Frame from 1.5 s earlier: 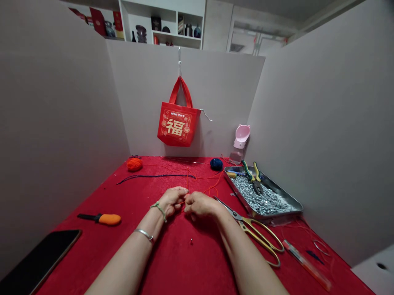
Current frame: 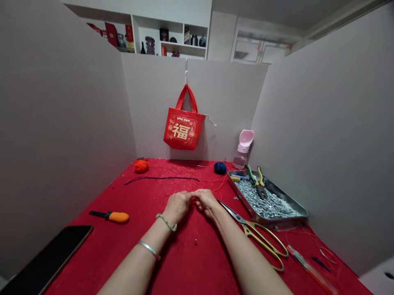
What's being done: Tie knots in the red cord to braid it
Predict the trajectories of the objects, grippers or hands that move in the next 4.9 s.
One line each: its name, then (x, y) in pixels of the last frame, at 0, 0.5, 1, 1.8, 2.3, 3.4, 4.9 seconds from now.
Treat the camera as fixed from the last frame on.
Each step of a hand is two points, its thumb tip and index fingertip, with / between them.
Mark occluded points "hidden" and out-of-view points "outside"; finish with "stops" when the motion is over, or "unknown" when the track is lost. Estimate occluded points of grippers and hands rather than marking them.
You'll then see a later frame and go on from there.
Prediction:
left hand: (191, 199)/(195, 200) (167, 204)/(167, 205) (191, 190)/(191, 186) (191, 199)/(195, 197) (191, 196)/(191, 198) (192, 191)/(191, 194) (169, 204)/(170, 207)
right hand: (192, 194)/(196, 195) (193, 194)/(197, 197) (194, 194)/(197, 196) (193, 198)/(196, 199) (193, 199)/(197, 200) (195, 203)/(197, 206) (191, 195)/(194, 198)

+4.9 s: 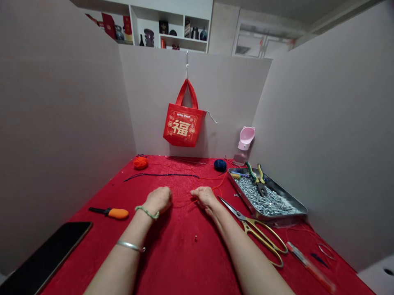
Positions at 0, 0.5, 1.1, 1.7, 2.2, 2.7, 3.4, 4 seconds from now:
left hand: (169, 201)/(170, 204) (190, 196)/(193, 186) (189, 192)/(192, 194) (193, 191)/(191, 192) (193, 190)/(191, 192) (191, 193)/(190, 196) (190, 196)/(195, 193) (173, 189)/(174, 188)
right hand: (191, 192)/(194, 194) (191, 191)/(195, 195) (193, 196)/(196, 197) (195, 202)/(196, 206) (191, 194)/(190, 193) (192, 194)/(192, 194) (193, 190)/(198, 192) (193, 190)/(197, 193)

